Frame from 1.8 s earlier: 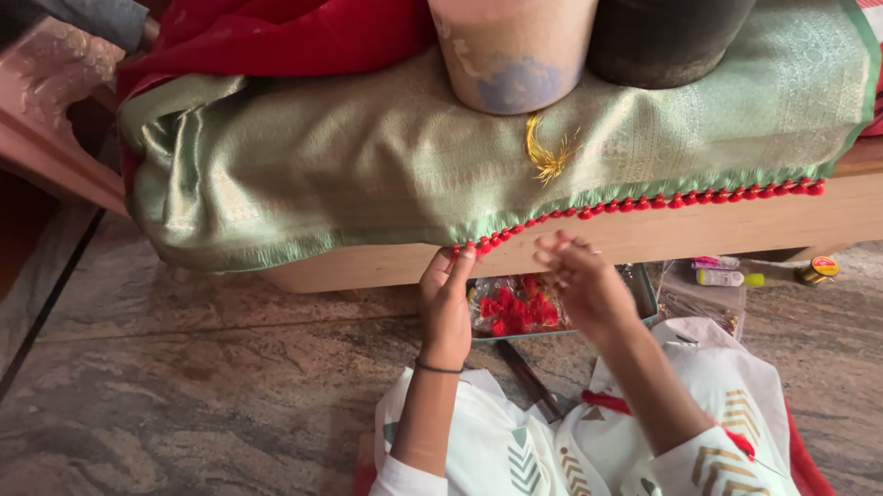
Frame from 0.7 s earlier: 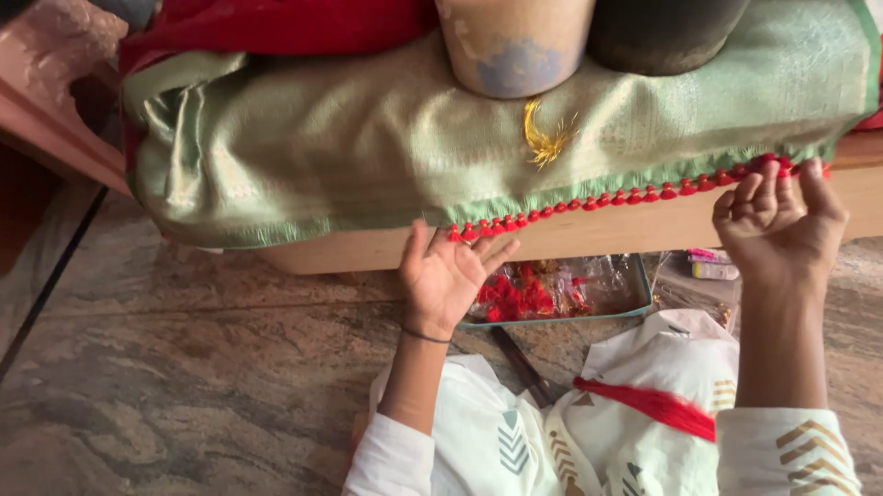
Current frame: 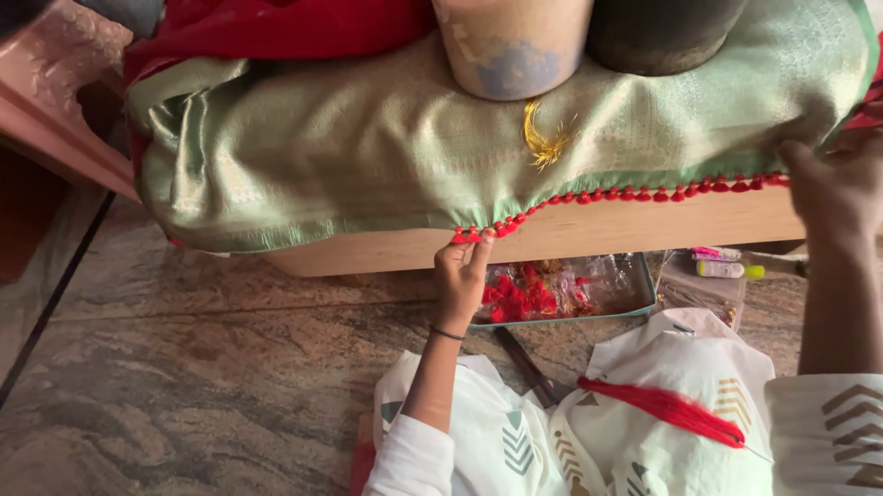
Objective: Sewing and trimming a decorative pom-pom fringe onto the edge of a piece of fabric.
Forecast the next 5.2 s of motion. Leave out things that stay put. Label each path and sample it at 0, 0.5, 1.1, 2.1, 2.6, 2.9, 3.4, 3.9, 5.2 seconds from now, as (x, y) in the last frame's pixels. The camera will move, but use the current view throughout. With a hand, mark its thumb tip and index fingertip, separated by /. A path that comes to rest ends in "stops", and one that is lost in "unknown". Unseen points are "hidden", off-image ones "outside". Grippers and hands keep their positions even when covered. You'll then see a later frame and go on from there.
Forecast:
green silk fabric with red pom-pom fringe: (477, 154) (469, 149) (466, 150) (475, 156) (488, 154) (480, 163) (455, 180) (438, 173) (550, 167)
black stone mortar holding thread spools: (662, 25) (662, 25) (662, 25) (662, 25) (662, 25) (662, 25) (662, 25) outside outside
left hand: (492, 235)/(496, 232) (417, 222)/(474, 214) (467, 233)/(473, 236) (508, 230)/(508, 238) (458, 223)/(514, 209) (511, 240)/(525, 246) (555, 211)/(560, 204) outside outside
right hand: (792, 149)/(838, 125) (855, 129)/(852, 124) (879, 112)/(851, 117) outside/(873, 121) outside outside outside outside/(756, 16) outside

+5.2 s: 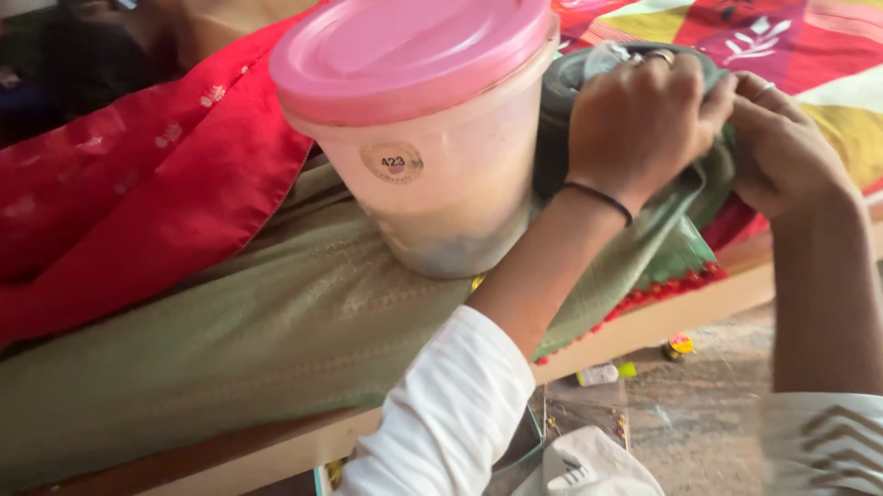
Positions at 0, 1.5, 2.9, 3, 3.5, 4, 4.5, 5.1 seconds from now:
green silk fabric with red pom-pom fringe: (393, 320) (467, 307) (514, 305) (509, 301) (480, 320) (473, 324) (492, 319) (477, 310)
black stone mortar holding thread spools: (614, 117) outside stops
left hand: (733, 73)/(678, 94) (438, 405)/(433, 391) (487, 383)/(532, 343) (510, 374)/(556, 335) (581, 387)/(619, 365) (612, 387)/(620, 363) (560, 383)/(667, 357) (611, 333)/(698, 297)
right hand: (725, 94)/(710, 82) (844, 223)/(835, 219) (816, 263)/(799, 276) (750, 299)/(726, 301) (709, 336)/(674, 329) (719, 342)/(704, 340) outside/(850, 267) outside/(860, 236)

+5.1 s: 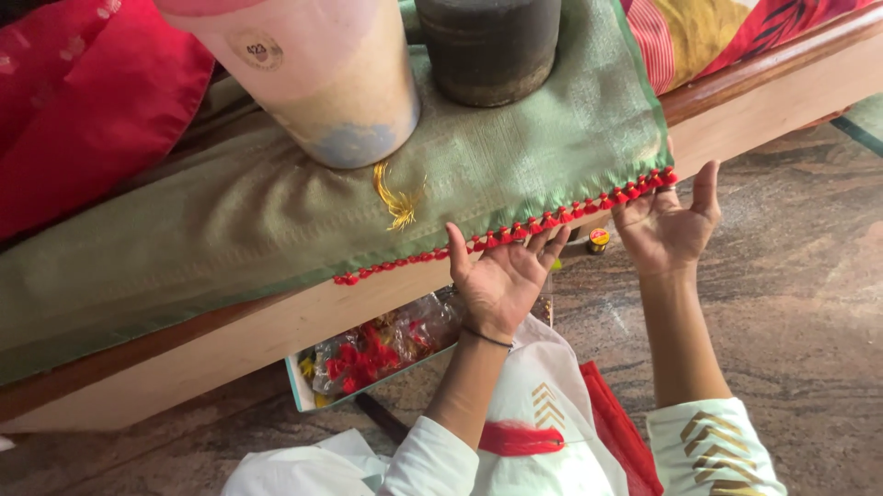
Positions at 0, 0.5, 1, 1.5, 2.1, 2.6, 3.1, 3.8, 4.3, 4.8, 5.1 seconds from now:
green silk fabric with red pom-pom fringe: (339, 215) (338, 211) (335, 213) (332, 225) (330, 216) (337, 218) (344, 218) (341, 199) (334, 198) (335, 195) (325, 200)
left hand: (443, 225)/(512, 191) (455, 218)/(521, 196) (447, 223)/(509, 200) (448, 236)/(504, 212) (315, 271)/(345, 237) (278, 267)/(314, 242) (287, 272)/(309, 249) (320, 255)/(357, 230) (278, 263)/(344, 213) (338, 234)/(399, 197) (342, 231)/(404, 192)
right hand: (721, 164)/(664, 136) (716, 165)/(661, 139) (680, 157)/(673, 149) (664, 175)/(642, 174) (666, 167)/(656, 158) (671, 164)/(652, 153) (673, 158)/(655, 145) (645, 161)/(627, 153) (666, 163)/(606, 160) (636, 176)/(574, 171) (619, 174)/(555, 168)

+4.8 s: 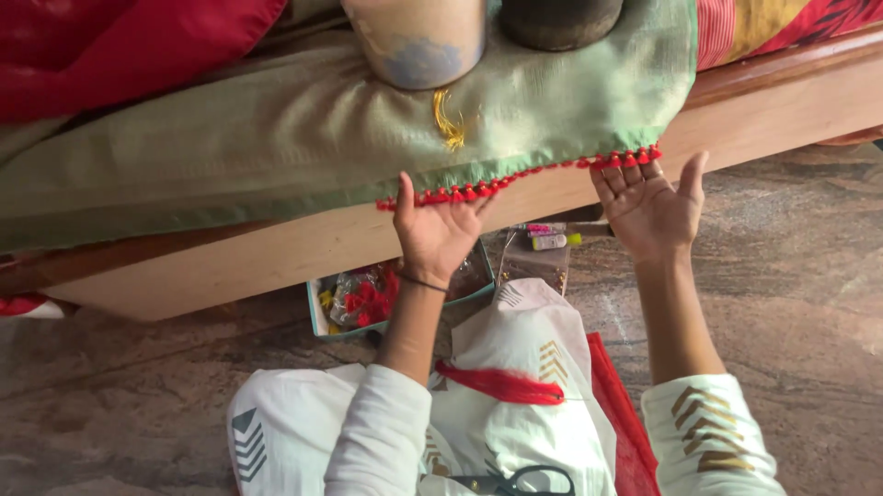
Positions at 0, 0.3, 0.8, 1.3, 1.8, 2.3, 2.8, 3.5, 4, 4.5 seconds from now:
green silk fabric with red pom-pom fringe: (392, 141) (382, 144) (384, 143) (388, 144) (396, 145) (400, 150) (408, 152) (406, 156) (394, 155) (376, 166)
left hand: (394, 179)/(458, 149) (401, 175)/(466, 144) (412, 174)/(484, 143) (418, 175)/(490, 149) (424, 182)/(481, 159) (412, 186)/(475, 159) (368, 211)/(425, 178) (368, 213)/(407, 187) (367, 219)/(399, 200) (347, 226)/(354, 224)
right hand: (708, 155)/(642, 143) (692, 150)/(623, 137) (683, 159)/(611, 139) (681, 163)/(606, 143) (650, 154)/(626, 152) (648, 160)/(619, 152) (622, 169)/(570, 168) (551, 187)/(512, 198) (709, 143)/(669, 133) (717, 135)/(705, 130)

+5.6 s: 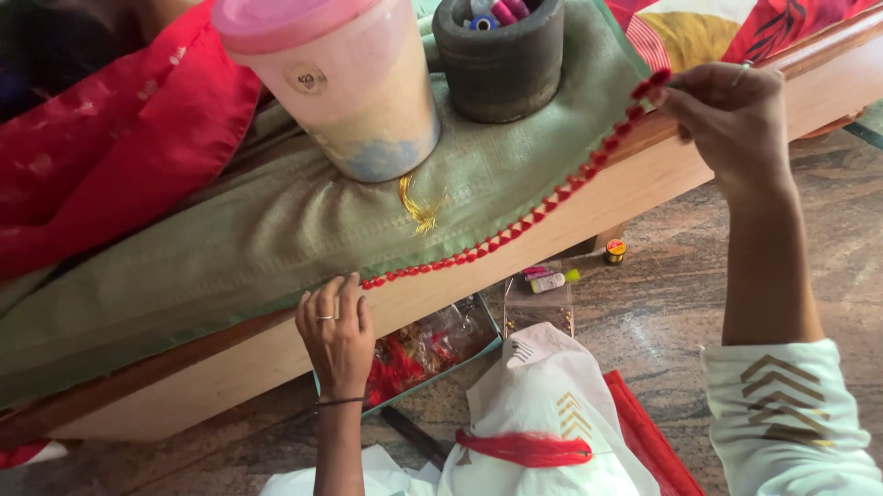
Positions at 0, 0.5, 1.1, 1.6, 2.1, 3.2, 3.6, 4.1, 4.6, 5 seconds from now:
green silk fabric with red pom-pom fringe: (364, 226) (370, 232) (368, 235) (371, 238) (377, 234) (378, 224) (380, 226) (383, 229) stops
left hand: (363, 297)/(352, 275) (372, 298)/(361, 275) (365, 303)/(360, 280) (365, 301)/(364, 287) (365, 296)/(361, 288) (381, 300)/(364, 275) (369, 291)/(362, 273) (367, 290)/(362, 291) stops
right hand: (659, 96)/(662, 94) (638, 104)/(646, 107) (635, 108)/(640, 108) (673, 133)/(673, 129) (654, 174)/(651, 166) (630, 78)/(633, 77) (643, 70)/(646, 75) (677, 134)/(680, 137) (680, 142)/(678, 143) (685, 144)/(695, 148)

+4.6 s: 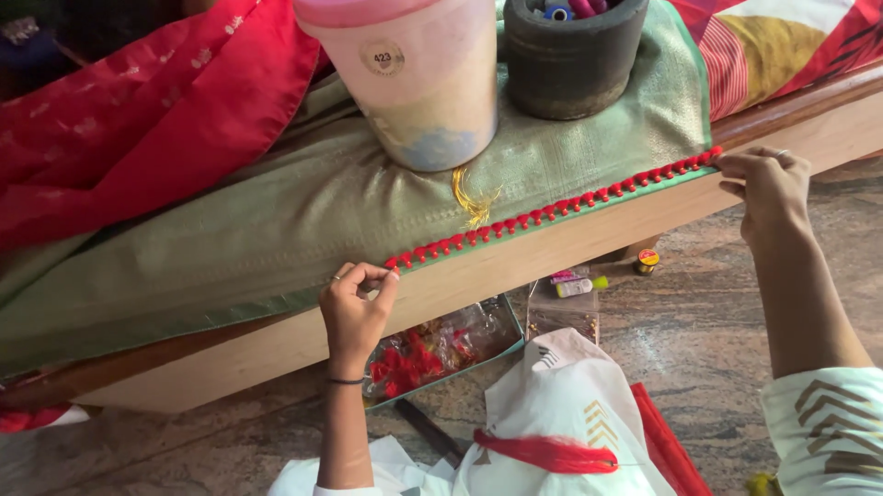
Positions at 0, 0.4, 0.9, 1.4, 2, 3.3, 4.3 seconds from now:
green silk fabric with red pom-pom fringe: (411, 215) (417, 219) (426, 219) (431, 211) (428, 216) stops
left hand: (391, 273)/(387, 278) (396, 277)/(389, 283) (400, 276)/(393, 283) (439, 299)/(435, 291) (471, 279)/(475, 274) (485, 274)/(492, 269) (470, 289)/(481, 253)
right hand: (729, 158)/(727, 159) (734, 160)/(744, 165) (741, 160)/(743, 163) (730, 206)/(729, 197) (533, 269)/(533, 245) (545, 242)/(544, 245) (537, 271)/(537, 252)

